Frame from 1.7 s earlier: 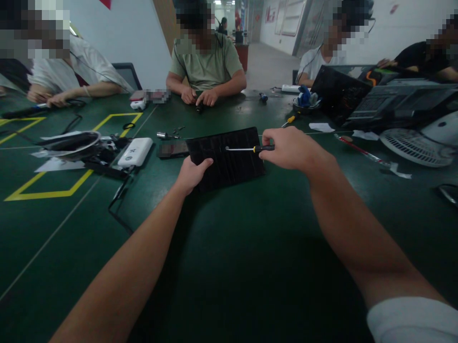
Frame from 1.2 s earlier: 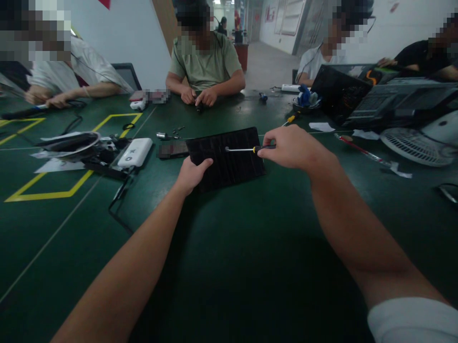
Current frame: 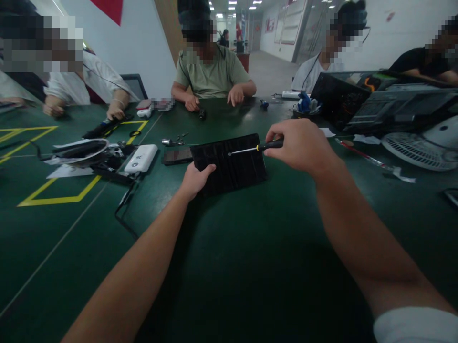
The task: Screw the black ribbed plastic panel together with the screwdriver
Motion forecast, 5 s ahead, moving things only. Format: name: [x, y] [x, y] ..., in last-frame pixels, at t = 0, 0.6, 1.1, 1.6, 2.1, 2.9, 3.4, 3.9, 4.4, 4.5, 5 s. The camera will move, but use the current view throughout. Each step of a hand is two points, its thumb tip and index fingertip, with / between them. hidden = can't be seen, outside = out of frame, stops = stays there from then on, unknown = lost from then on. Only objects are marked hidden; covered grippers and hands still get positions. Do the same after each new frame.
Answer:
right hand: [268, 150]/[266, 144] [261, 150]/[262, 146] [262, 151]/[263, 147] [261, 151]/[264, 150] [263, 159]/[266, 150] [260, 153]/[266, 150] [259, 153]/[265, 155] [261, 158]/[266, 153] [266, 157]/[267, 154] stops

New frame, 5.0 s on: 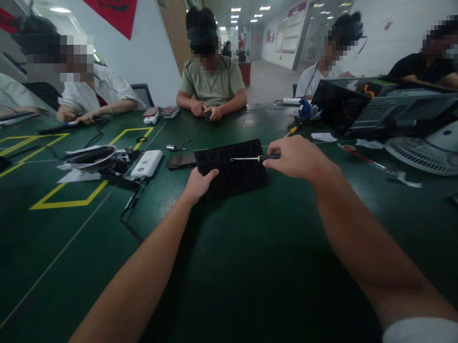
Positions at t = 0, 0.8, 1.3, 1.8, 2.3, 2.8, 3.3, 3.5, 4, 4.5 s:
black ribbed plastic panel: [232, 170] [232, 170] [232, 170] [232, 169] [232, 169] [233, 170] [233, 168] [234, 169] [242, 168] [259, 157]
yellow and black screwdriver: [264, 157] [264, 158] [264, 158] [263, 157] [263, 156] [258, 160] [292, 148] [321, 162] [370, 166] [370, 166]
left hand: [219, 171]/[216, 168] [219, 170]/[216, 167] [219, 171]/[216, 167] [219, 171]/[216, 168] [219, 170]/[216, 168] [219, 170]/[216, 167] [219, 170]/[217, 166] [219, 170]/[218, 166] [223, 170]/[222, 169] [243, 186]/[241, 173]
right hand: [266, 162]/[269, 162] [263, 159]/[267, 157] [264, 161]/[267, 157] [263, 160]/[267, 157] [262, 160]/[267, 157] [261, 157]/[270, 165] [294, 150]/[298, 152] [318, 161]/[322, 162] [304, 166]/[312, 154] [256, 183]/[254, 165]

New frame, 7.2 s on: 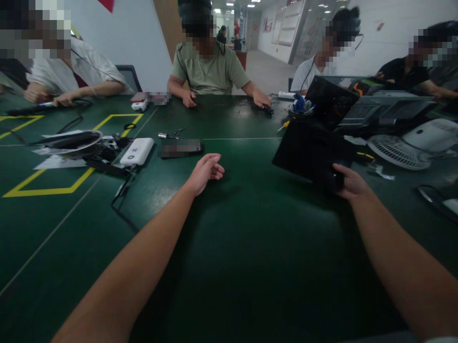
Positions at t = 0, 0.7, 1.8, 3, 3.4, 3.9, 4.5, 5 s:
black ribbed plastic panel: [309, 152] [235, 202] [236, 206] stops
small black plastic bracket: [335, 181] [307, 151] [286, 149] [231, 177] [230, 181] [234, 182] [239, 216] [239, 216]
left hand: [221, 156]/[221, 157] [218, 162]/[219, 162] [218, 165]/[220, 169] stops
right hand: [329, 166]/[326, 170] [263, 178]/[263, 183] [283, 147]/[283, 142] [233, 184]/[226, 177] [231, 187]/[227, 185] [225, 192]/[221, 163] [297, 159]/[301, 152] [332, 154]/[347, 149]

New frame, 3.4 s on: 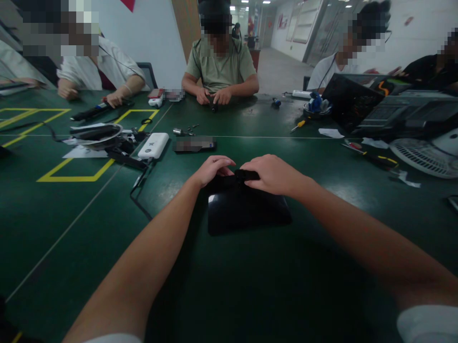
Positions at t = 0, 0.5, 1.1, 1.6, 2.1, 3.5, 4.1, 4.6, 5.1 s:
yellow and black screwdriver: [372, 156] [372, 156] [372, 156] [372, 156] [366, 156] [360, 163] [350, 163] [354, 166] [354, 166]
small black plastic bracket: [245, 177] [250, 178] [253, 213] [253, 213] [253, 213] [253, 213] [253, 213] [254, 216] [249, 192]
left hand: [232, 162]/[235, 167] [232, 162]/[234, 167] [232, 162]/[234, 166] [232, 162]/[234, 166] [232, 162]/[234, 165] [232, 161]/[233, 165] [234, 164]/[234, 168] [263, 215]/[262, 195] [253, 225]/[257, 215]
right hand: [245, 184]/[240, 181] [238, 188]/[235, 160] [311, 160]/[315, 153] [349, 156]/[366, 151] [347, 160]/[354, 155] [351, 164]/[348, 159] [331, 158]/[324, 158] [330, 159]/[327, 161] [331, 160]/[329, 158]

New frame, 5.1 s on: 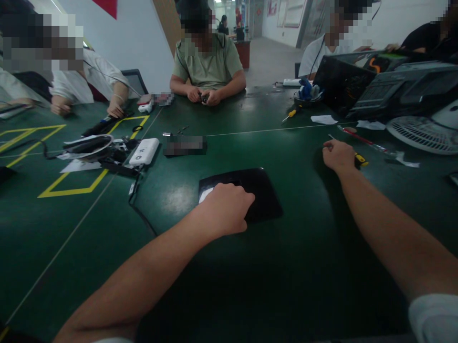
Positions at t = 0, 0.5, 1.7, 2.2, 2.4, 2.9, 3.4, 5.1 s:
black ribbed plastic panel: [240, 199] [240, 199] [240, 199] [240, 199] [240, 199] [240, 199] [240, 199] [230, 186]
small black plastic bracket: [235, 190] [231, 171] [231, 169] [232, 171] [231, 177] [234, 176] [241, 179] hidden
left hand: [243, 222]/[247, 212] [236, 171]/[230, 165] [236, 162]/[228, 165] [237, 166]/[230, 167] [238, 176]/[232, 176] [245, 174]/[243, 170] [245, 185]/[246, 179] unknown
right hand: [324, 148]/[323, 146] [323, 148]/[321, 147] [323, 148]/[320, 147] [323, 148]/[320, 148] [323, 148]/[319, 148] [324, 148]/[321, 145] [301, 150]/[296, 148] [256, 173]/[257, 176]

